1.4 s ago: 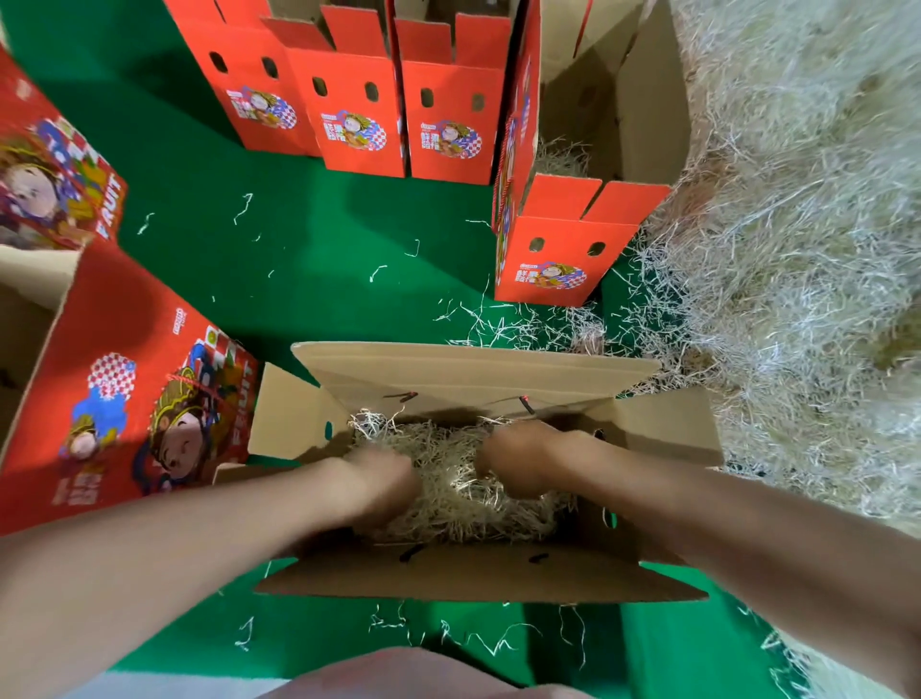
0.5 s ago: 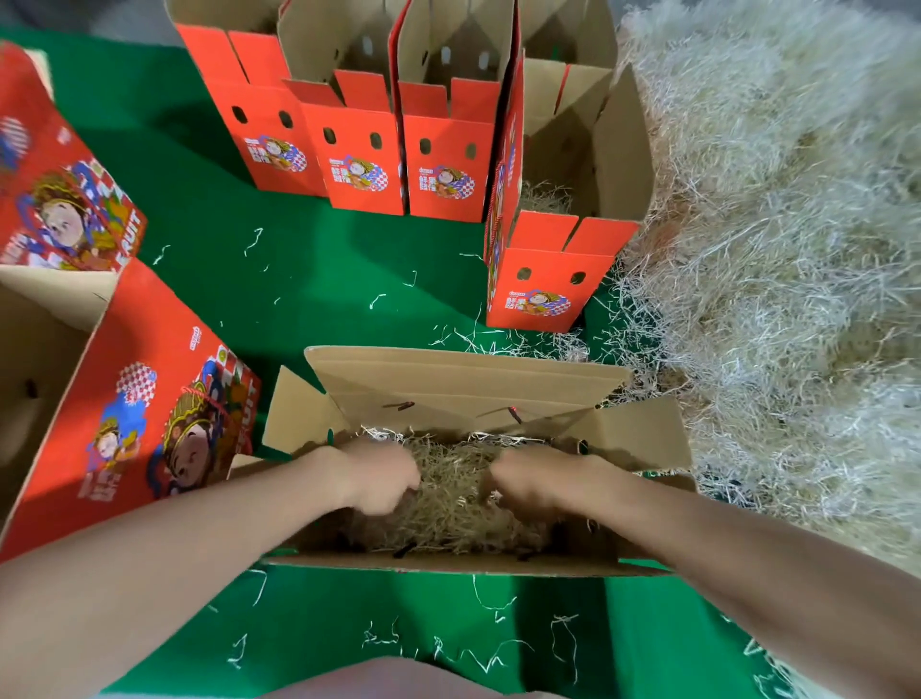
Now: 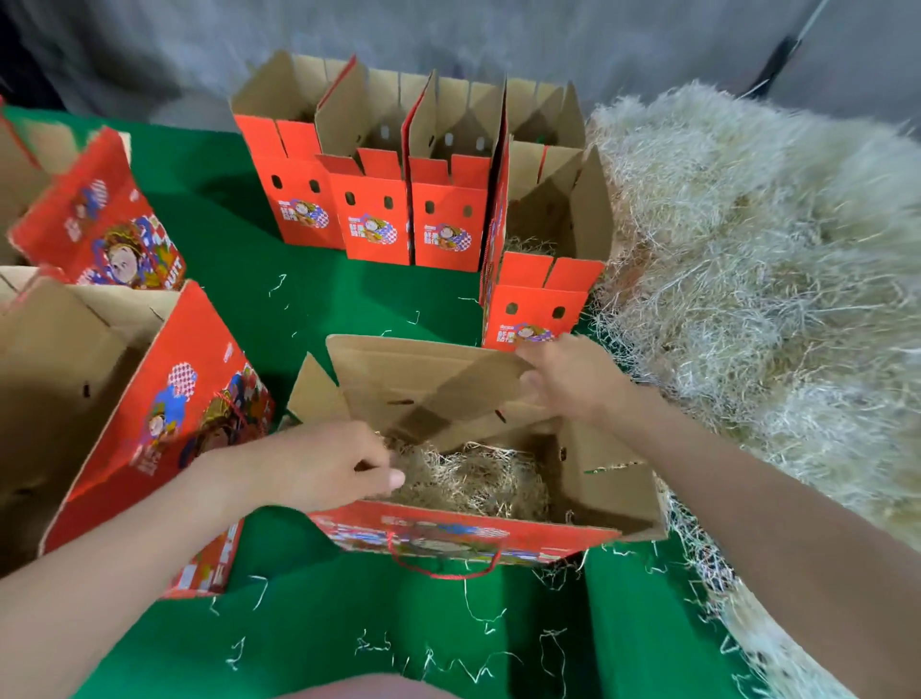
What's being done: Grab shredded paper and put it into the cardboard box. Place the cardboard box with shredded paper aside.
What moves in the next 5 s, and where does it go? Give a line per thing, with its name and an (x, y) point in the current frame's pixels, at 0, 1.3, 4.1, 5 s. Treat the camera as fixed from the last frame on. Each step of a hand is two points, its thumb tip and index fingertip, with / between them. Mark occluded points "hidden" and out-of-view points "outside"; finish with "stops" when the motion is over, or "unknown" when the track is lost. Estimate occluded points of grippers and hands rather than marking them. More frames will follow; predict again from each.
red cardboard fruit box: (468, 464) (381, 332) (450, 224) (450, 224)
clump of shredded paper: (468, 480) (386, 335) hidden hidden
left hand: (402, 476)/(348, 496) (351, 398)/(350, 318) unknown
right hand: (521, 370)/(524, 360) (430, 350)/(415, 345) unknown

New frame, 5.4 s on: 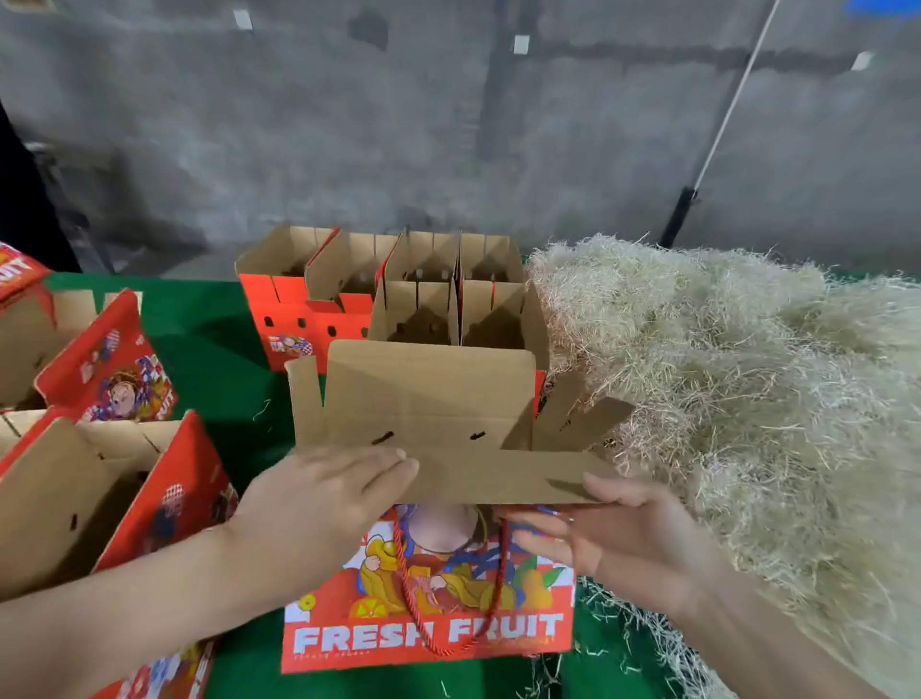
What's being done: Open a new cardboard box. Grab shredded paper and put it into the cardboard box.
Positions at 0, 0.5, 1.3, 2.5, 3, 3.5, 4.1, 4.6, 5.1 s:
red cardboard fruit box: (439, 504) (448, 539) (439, 594) (591, 538) hidden hidden hidden hidden hidden
clump of shredded paper: hidden hidden hidden hidden (804, 318) (746, 302) (717, 334) (633, 331) (668, 345)
left hand: (352, 487)/(396, 471) (390, 510)/(399, 445) (477, 472)/(464, 487) (775, 433)/(784, 404) (846, 373)/(799, 271) (736, 263)/(736, 292) (698, 313)/(715, 332) unknown
right hand: (563, 496)/(515, 473) (574, 539)/(574, 550) (598, 616)/(581, 596) (863, 470)/(905, 359) (814, 294)/(805, 292) (814, 333)/(828, 296) (762, 354)/(733, 335) (803, 423)/(789, 402) (747, 348)/(746, 347)

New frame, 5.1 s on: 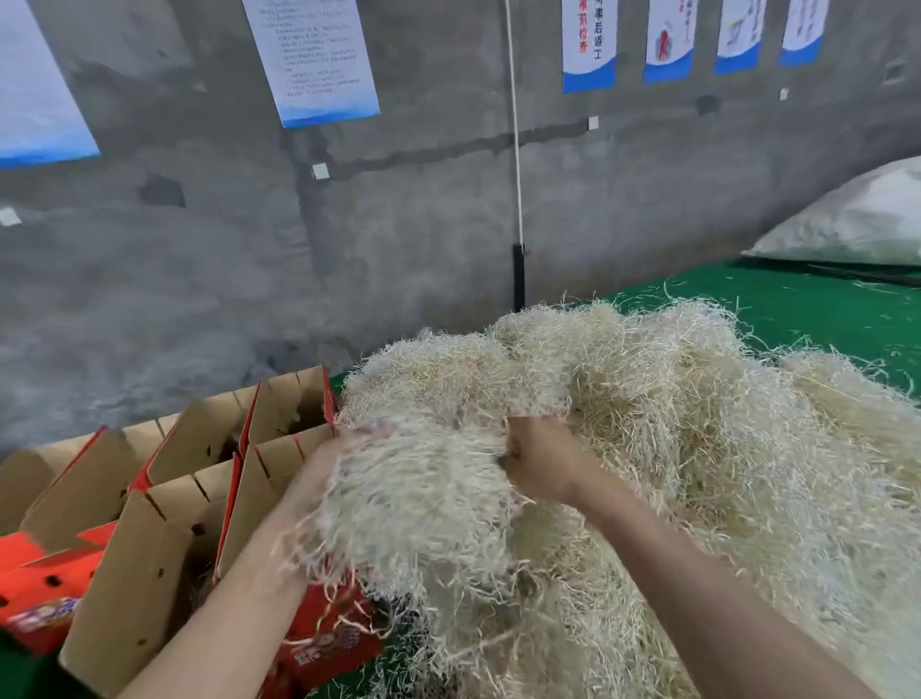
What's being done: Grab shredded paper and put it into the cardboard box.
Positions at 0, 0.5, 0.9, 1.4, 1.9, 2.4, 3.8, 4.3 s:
clump of shredded paper: (417, 497) (437, 487) (438, 475) (430, 494) (429, 417) (410, 409) (416, 351) (417, 341)
left hand: (370, 474)/(395, 470) (418, 436)/(403, 405) (371, 411)/(358, 402) (431, 425)/(422, 388) (357, 367)/(358, 359) (357, 328)/(373, 351) (371, 285)/(387, 296) (376, 289)/(395, 315)
right hand: (509, 459)/(507, 459) (502, 459)/(478, 418) (574, 495)/(548, 444) (546, 480)/(523, 435) (583, 493)/(587, 492) (466, 506)/(463, 422) (562, 541)/(559, 511) (480, 482)/(474, 494)

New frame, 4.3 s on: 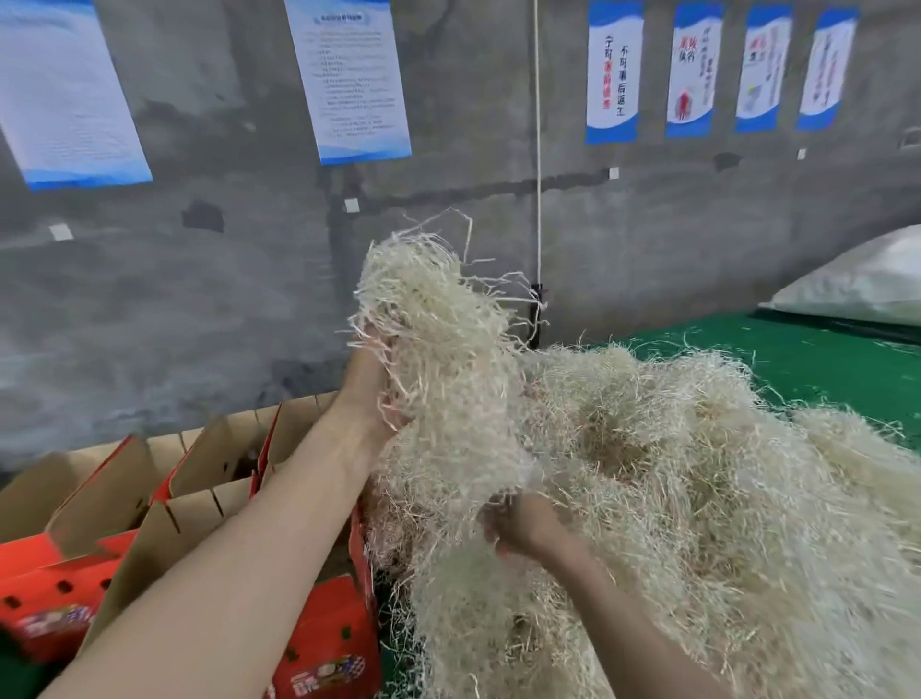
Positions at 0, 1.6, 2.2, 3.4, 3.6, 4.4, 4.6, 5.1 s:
clump of shredded paper: (443, 375) outside outside outside outside outside outside outside
left hand: (411, 325)/(430, 352) outside outside outside outside outside outside outside
right hand: (494, 517)/(488, 528) outside outside outside outside outside outside outside

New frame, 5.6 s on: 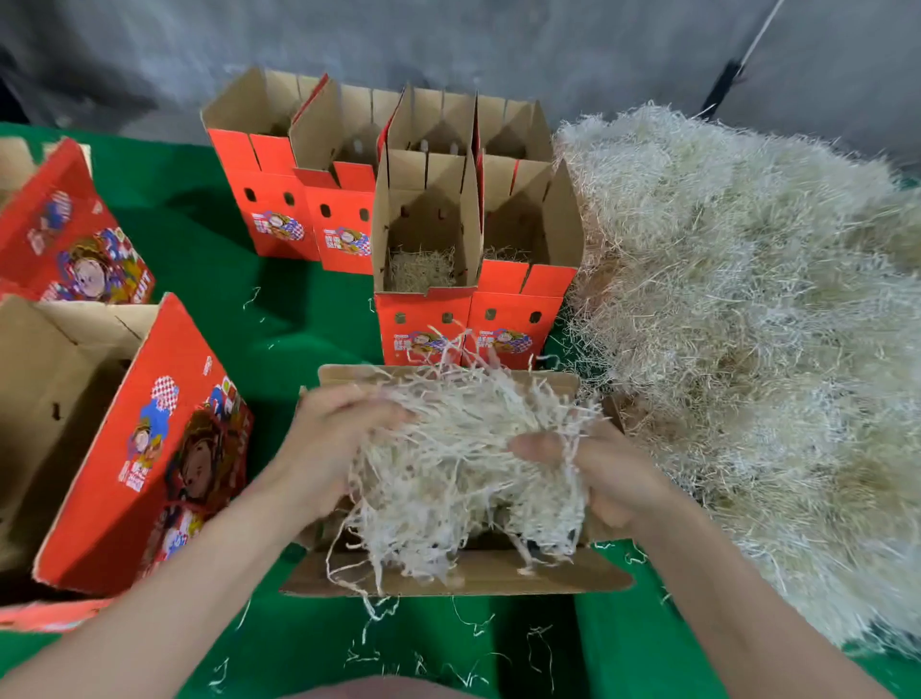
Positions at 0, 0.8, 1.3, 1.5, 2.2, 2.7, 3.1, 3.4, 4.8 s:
clump of shredded paper: (463, 468) (469, 458) (449, 472) (472, 467) (502, 468) (483, 470) (467, 463) (460, 461) (469, 461)
left hand: (412, 399)/(413, 417) (418, 425)/(433, 364) (446, 393)/(454, 398) (414, 436)/(440, 405) (459, 519)/(450, 428) (441, 474)/(426, 429) (396, 455)/(374, 415) (394, 439)/(396, 421) (489, 506)/(481, 498)
right hand: (504, 456)/(497, 426) (509, 441)/(510, 408) (457, 544)/(441, 431) (515, 456)/(498, 443) (530, 409)/(543, 426) (554, 472)/(522, 396) (539, 427)/(562, 418) (554, 409)/(549, 419) (503, 470)/(490, 431)

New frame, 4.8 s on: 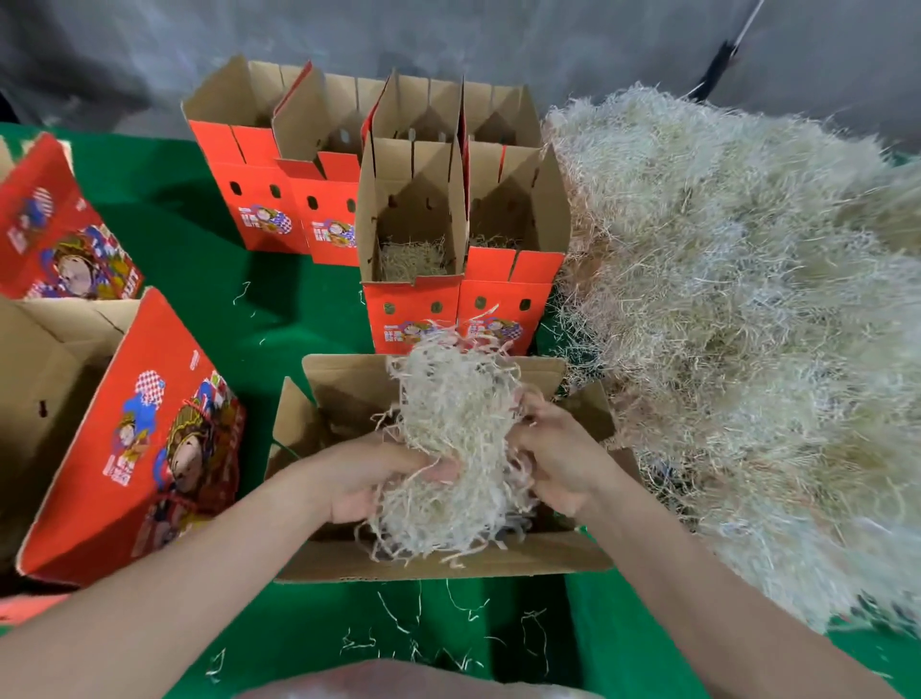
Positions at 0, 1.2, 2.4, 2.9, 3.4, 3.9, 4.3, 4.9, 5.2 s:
clump of shredded paper: (453, 447) (441, 489) (431, 503) (433, 488) (427, 493) (426, 500) (434, 507) (423, 501) (433, 510)
left hand: (470, 490)/(465, 483) (419, 483)/(384, 426) (366, 470)/(378, 473) (364, 506)/(389, 537) (348, 475)/(350, 482) (344, 512)/(349, 510) (366, 530)/(379, 516) (357, 497)/(370, 493) (381, 467)/(389, 474)
right hand: (489, 456)/(475, 417) (496, 484)/(486, 431) (475, 481)/(474, 474) (494, 460)/(470, 446) (507, 479)/(492, 480) (494, 517)/(491, 520) (421, 506)/(378, 495) (445, 522)/(417, 519) (463, 465)/(445, 479)

